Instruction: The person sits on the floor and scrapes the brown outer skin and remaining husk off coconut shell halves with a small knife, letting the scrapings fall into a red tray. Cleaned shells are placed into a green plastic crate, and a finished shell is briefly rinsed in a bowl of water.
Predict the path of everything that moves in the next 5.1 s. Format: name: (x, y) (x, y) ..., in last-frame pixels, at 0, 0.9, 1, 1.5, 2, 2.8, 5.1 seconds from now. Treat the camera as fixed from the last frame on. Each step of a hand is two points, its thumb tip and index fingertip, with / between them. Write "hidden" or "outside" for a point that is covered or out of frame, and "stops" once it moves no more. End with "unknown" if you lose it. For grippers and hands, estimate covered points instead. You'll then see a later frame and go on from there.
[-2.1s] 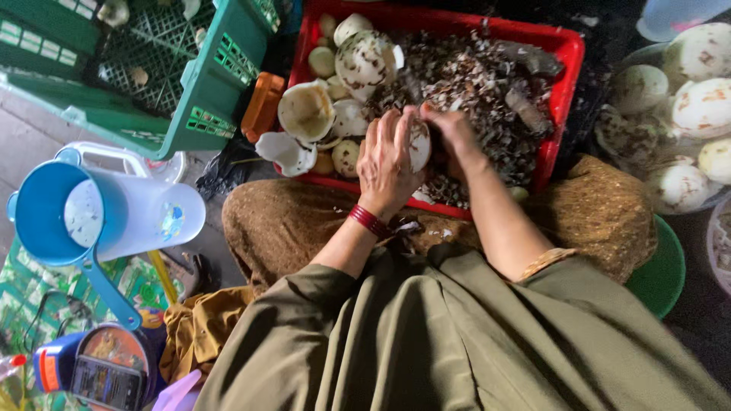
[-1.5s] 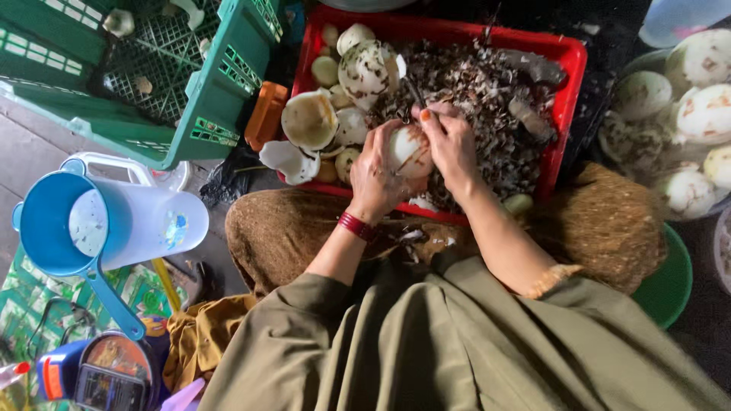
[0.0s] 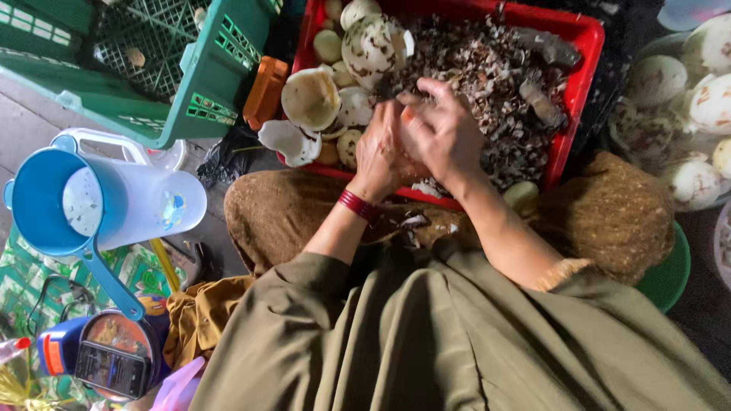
peeled white coconut: (409, 135) (411, 141) (417, 132) (423, 134) (409, 127) (410, 140) outside
small black-handled knife: hidden (395, 104) (398, 103) (413, 98) (430, 92) (402, 114) hidden
left hand: (429, 162)/(409, 102) (430, 150)/(408, 96) (429, 155)/(406, 99) (434, 156)/(410, 103) (431, 151)/(405, 101) (435, 156)/(406, 95) outside
right hand: (421, 112)/(419, 102) (420, 116)/(421, 101) (422, 104)/(419, 106) (431, 100)/(422, 103) (422, 105)/(436, 88) (422, 119)/(422, 102) outside

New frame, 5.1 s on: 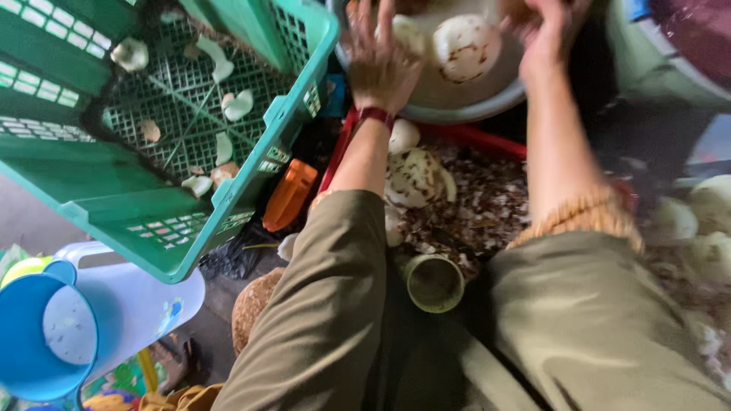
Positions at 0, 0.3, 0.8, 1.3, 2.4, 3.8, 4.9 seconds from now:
brown-skinned coconut: (517, 14) (518, 137) (432, 261) (443, 278) (446, 274) (450, 282) (445, 271)
small black-handled knife: hidden (494, 262) (488, 243) (484, 230) (462, 213) (473, 214) hidden
left hand: (416, 50)/outside (431, 86)/(384, 42) (453, 299)/(420, 228) (454, 315)/(423, 237) (467, 311)/(428, 242) (463, 315)/(431, 246) (460, 300)/(445, 246)
right hand: outside (557, 160)/(536, 112) (488, 263)/(487, 231) (508, 237)/(497, 227) (475, 243)/(466, 244) (478, 258)/(465, 241) (456, 262)/(452, 245)

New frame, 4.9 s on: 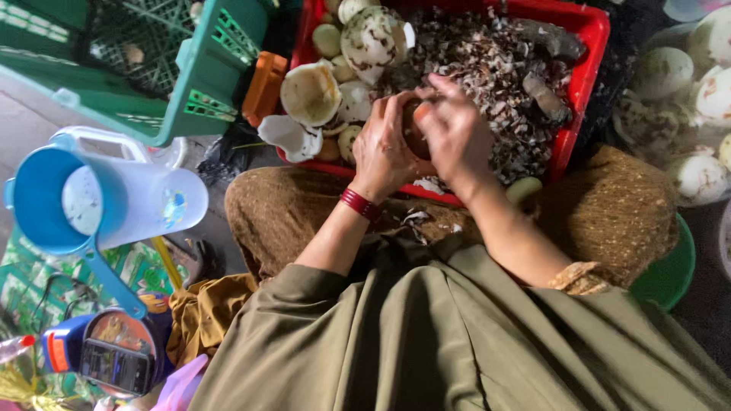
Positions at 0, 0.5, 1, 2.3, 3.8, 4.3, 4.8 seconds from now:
brown-skinned coconut: (416, 128) (426, 130) (419, 124) (405, 130) (405, 117) (404, 128) (412, 120)
left hand: (435, 157)/(411, 99) (433, 161)/(419, 94) (438, 156)/(410, 93) (437, 145)/(409, 92) (429, 134)/(402, 83) (434, 152)/(412, 89) (431, 145)/(405, 87)
right hand: (425, 114)/(420, 102) (436, 92)/(423, 94) (435, 93)/(423, 89) (421, 125)/(428, 106) (407, 126)/(408, 104) (416, 122)/(415, 107) (419, 128)/(419, 108)

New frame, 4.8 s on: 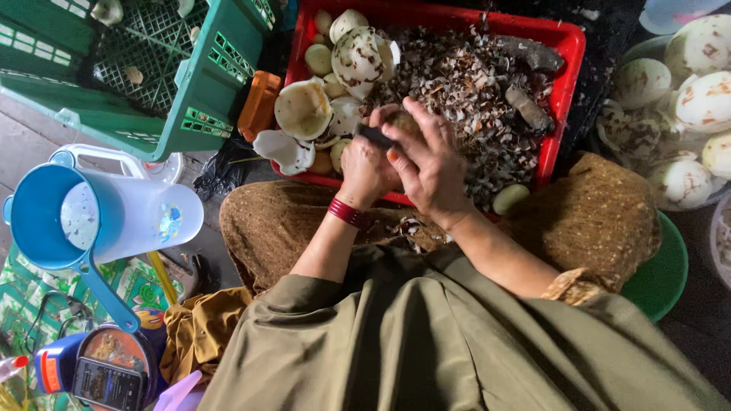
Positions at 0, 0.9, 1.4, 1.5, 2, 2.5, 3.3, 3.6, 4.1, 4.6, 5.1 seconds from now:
brown-skinned coconut: (401, 132) (397, 133) (403, 135) (398, 134) (398, 142) (411, 135) (399, 143) (413, 139) stops
small black-handled knife: (378, 137) (366, 127) (376, 133) (378, 135) (383, 103) (402, 79) (374, 119) (402, 93) (411, 90) (408, 84) (408, 82)
left hand: (420, 156)/(393, 101) (420, 156)/(402, 106) (422, 155)/(395, 101) (419, 149)/(394, 101) (428, 163)/(399, 106) (422, 163)/(398, 104) (426, 161)/(400, 109) (427, 171)/(402, 110) stops
right hand: (406, 140)/(406, 121) (401, 131)/(409, 109) (418, 125)/(416, 117) (406, 138)/(409, 121) (404, 120)/(413, 101) (414, 106)/(408, 99) (403, 117)/(406, 105) (414, 90)/(404, 98) (429, 96)/(417, 98) (418, 92)/(405, 96) (418, 92)/(407, 96)

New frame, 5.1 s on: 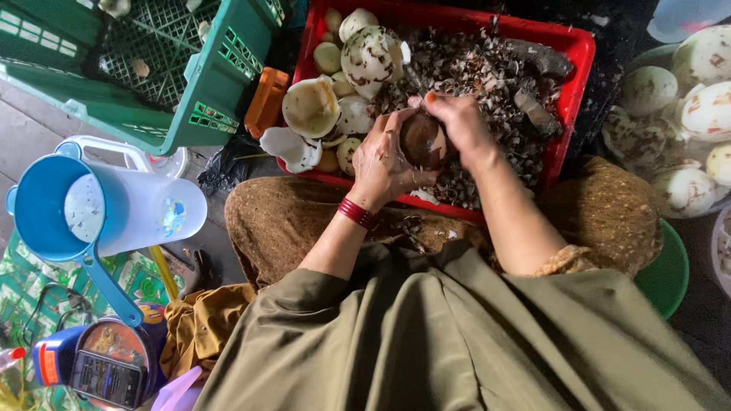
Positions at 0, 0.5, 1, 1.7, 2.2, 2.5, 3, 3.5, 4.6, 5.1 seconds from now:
brown-skinned coconut: (421, 140) (425, 139) (421, 136) (404, 142) (401, 138) (418, 141) (422, 141) (418, 145) (415, 140) (404, 138)
small black-handled knife: (416, 83) (422, 88) (416, 84) (387, 102) (391, 122) (415, 94) (424, 86) (408, 97) (426, 102) (392, 115)
left hand: (432, 174)/(410, 112) (431, 172)/(419, 105) (432, 173)/(409, 107) (429, 168)/(410, 110) (427, 158)/(406, 102) (431, 174)/(407, 110) (431, 171)/(408, 107) (431, 179)/(410, 112) (433, 169)/(405, 110) (431, 156)/(410, 104)
right hand: (426, 94)/(414, 97) (436, 97)/(427, 102) (420, 97)/(410, 115) (409, 126)/(427, 100) (413, 139)/(419, 120) (429, 95)/(425, 93) (419, 97)/(408, 104) (422, 100)/(422, 120) (426, 110)/(422, 112) (404, 119)/(411, 104)

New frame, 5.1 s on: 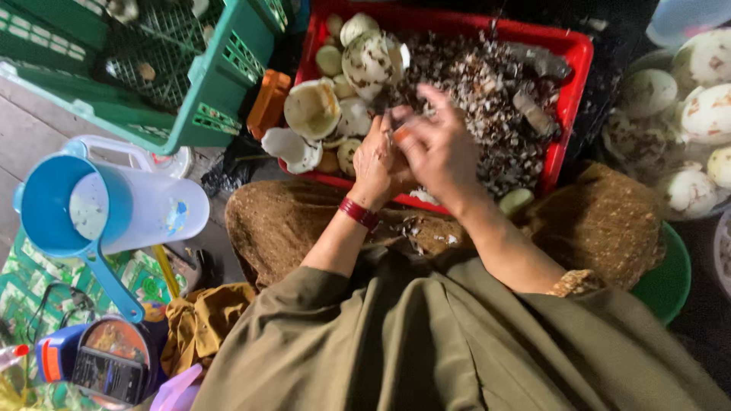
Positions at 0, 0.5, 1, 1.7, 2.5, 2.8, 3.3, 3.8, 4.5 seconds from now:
brown-skinned coconut: (404, 142) (415, 140) (413, 141) (417, 144) (414, 139) (415, 142) (415, 146) (419, 140) (417, 139)
small black-handled knife: (392, 119) (442, 81) (434, 113) (433, 95) (435, 86) (453, 83) (422, 81) (441, 79) (437, 109)
left hand: (431, 159)/(410, 108) (436, 174)/(406, 111) (425, 156)/(406, 110) (425, 175)/(412, 113) (426, 170)/(403, 111) (438, 176)/(410, 114) (434, 171)/(415, 109) (439, 166)/(418, 113) (436, 163)/(412, 104)
right hand: (404, 122)/(411, 108) (436, 110)/(427, 121) (423, 126)/(419, 117) (419, 106)/(418, 103) (434, 117)/(426, 109) (456, 107)/(442, 105) (430, 110)/(425, 108) (450, 101)/(436, 99) (430, 116)/(427, 104)

